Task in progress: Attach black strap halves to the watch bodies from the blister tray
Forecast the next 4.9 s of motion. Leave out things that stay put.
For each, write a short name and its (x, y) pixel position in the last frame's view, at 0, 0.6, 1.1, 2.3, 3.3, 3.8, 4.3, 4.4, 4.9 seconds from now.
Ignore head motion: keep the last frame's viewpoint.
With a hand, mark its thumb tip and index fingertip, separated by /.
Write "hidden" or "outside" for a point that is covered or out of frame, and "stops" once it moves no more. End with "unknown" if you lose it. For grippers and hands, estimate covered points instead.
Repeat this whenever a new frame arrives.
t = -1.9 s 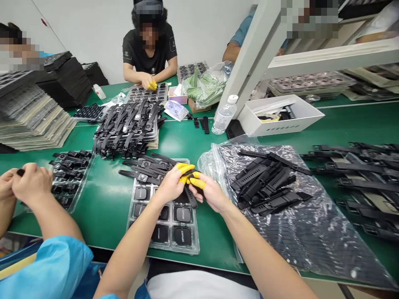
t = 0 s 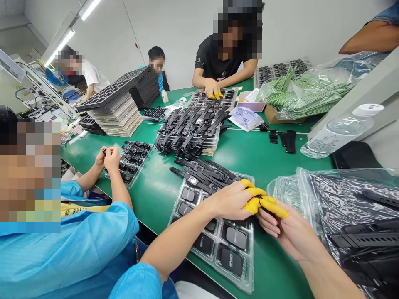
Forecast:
black smartwatch body: (252, 198) (252, 194) (257, 188) (234, 211) (239, 210) (239, 210) (239, 210) (239, 210) hidden
black watch strap half: (268, 212) (270, 211) (274, 200) (259, 225) (265, 230) (265, 230) (265, 230) (265, 230) hidden
black smartwatch body: hidden hidden hidden hidden hidden (206, 197) (254, 176) (253, 179) (260, 195)
black watch strap halves: hidden hidden hidden hidden hidden (355, 226) (304, 201) (295, 208) (278, 217)
left hand: (255, 203)/(265, 194) (251, 200)/(266, 194) (252, 192)/(264, 180) (218, 196)/(219, 197) (206, 199)/(204, 197) (202, 197)/(206, 199) (254, 182)/(256, 177) (253, 184)/(257, 176) (251, 195)/(275, 191)
right hand: (261, 197)/(269, 214) (259, 195)/(264, 204) (261, 192)/(260, 195) (268, 225)/(261, 224) (382, 237)/(369, 211) (360, 233)/(356, 224) (303, 190)/(293, 195) (289, 190)/(281, 197) (266, 199)/(266, 205)

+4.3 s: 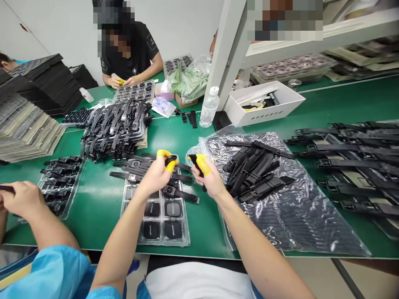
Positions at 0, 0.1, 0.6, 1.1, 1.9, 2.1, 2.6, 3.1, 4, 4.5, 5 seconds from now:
black smartwatch body: (170, 159) (172, 162) (179, 172) (180, 170) (179, 173) (179, 171) (179, 171) (180, 169) (180, 172) (179, 172) (173, 167)
black watch strap halves: (197, 166) (194, 173) (188, 185) (189, 181) (188, 187) (189, 183) (188, 183) (190, 180) (190, 182) stops
left hand: (171, 164)/(171, 160) (173, 165)/(174, 158) (174, 175)/(186, 165) (176, 174)/(185, 164) (174, 176)/(186, 166) (175, 174)/(186, 166) (174, 173)/(184, 165) (176, 173)/(186, 162) (178, 177)/(186, 167) (179, 176)/(186, 167) (179, 170)/(177, 166)
right hand: (193, 159)/(193, 164) (187, 162)/(188, 168) (177, 175)/(181, 178) (183, 168)/(187, 173) (180, 176)/(182, 179) (180, 173)/(184, 176) (180, 172)/(184, 176) (182, 170)/(186, 174) (181, 172)/(187, 177) (180, 172)/(187, 177) (182, 167)/(183, 178)

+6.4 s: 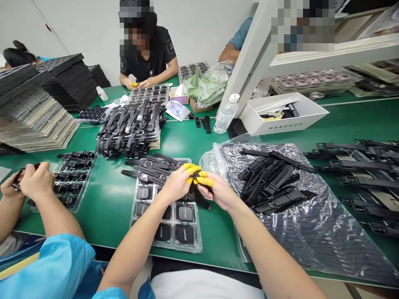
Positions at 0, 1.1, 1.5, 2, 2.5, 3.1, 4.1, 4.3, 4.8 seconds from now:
black smartwatch body: (193, 175) (195, 176) (194, 171) (184, 167) (158, 192) (162, 191) stops
black watch strap halves: (203, 188) (206, 186) (205, 180) (200, 173) (173, 195) (177, 197) stops
left hand: (188, 177)/(201, 169) (195, 179)/(202, 170) (195, 177)/(200, 162) (176, 169)/(180, 157) (140, 186)/(147, 187) (149, 181)/(149, 179) (172, 216)/(177, 199) (208, 258)/(213, 219) (226, 293)/(225, 235)
right hand: (195, 178)/(199, 182) (196, 176)/(203, 181) (200, 172)/(201, 176) (194, 175)/(192, 173) (178, 202)/(178, 203) (182, 193)/(185, 195) (189, 206)/(194, 201) (192, 233)/(190, 197) (197, 247)/(190, 198)

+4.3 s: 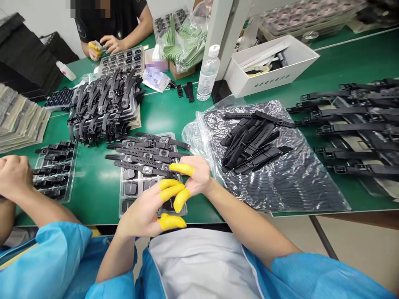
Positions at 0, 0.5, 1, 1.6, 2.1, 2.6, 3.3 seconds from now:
empty clear plastic bag: (196, 139) (196, 139) (196, 139) (196, 139) (196, 139) (210, 158) (236, 240)
clear bag of black straps: (271, 162) (271, 162) (271, 162) (271, 162) (254, 161) (250, 155) (250, 148)
left hand: (182, 222)/(186, 188) (194, 246)/(195, 200) (199, 226)/(204, 204) (223, 215)/(237, 207) (233, 194)/(230, 176) (249, 188)/(255, 188) (309, 286)/(303, 281)
right hand: (170, 203)/(168, 172) (175, 214)/(167, 172) (172, 172)/(174, 154) (225, 206)/(224, 182) (276, 173)/(264, 170) (312, 163)/(295, 164) (297, 150)/(284, 156)

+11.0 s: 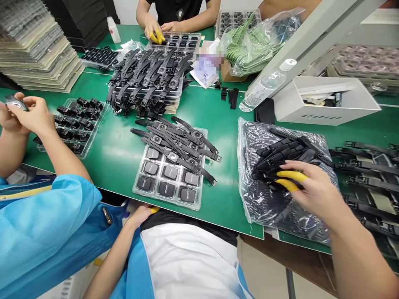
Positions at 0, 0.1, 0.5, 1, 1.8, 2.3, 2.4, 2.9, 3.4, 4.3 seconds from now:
black watch strap halves: (274, 176) (283, 171) (240, 134) (237, 140) (217, 150) (216, 148) (218, 148) (219, 150) (221, 156) (217, 152)
black smartwatch body: hidden hidden hidden (146, 150) (206, 138) (207, 138) (209, 138) (206, 143) (204, 136) (207, 145)
right hand: (284, 180)/(272, 169) (297, 175)/(285, 163) (241, 123)/(245, 126) (236, 127)/(237, 130) (214, 140)/(210, 146) (214, 140)/(210, 145) (216, 138)/(212, 144) (212, 139)/(213, 146) (217, 137)/(211, 149) (212, 140)/(212, 150)

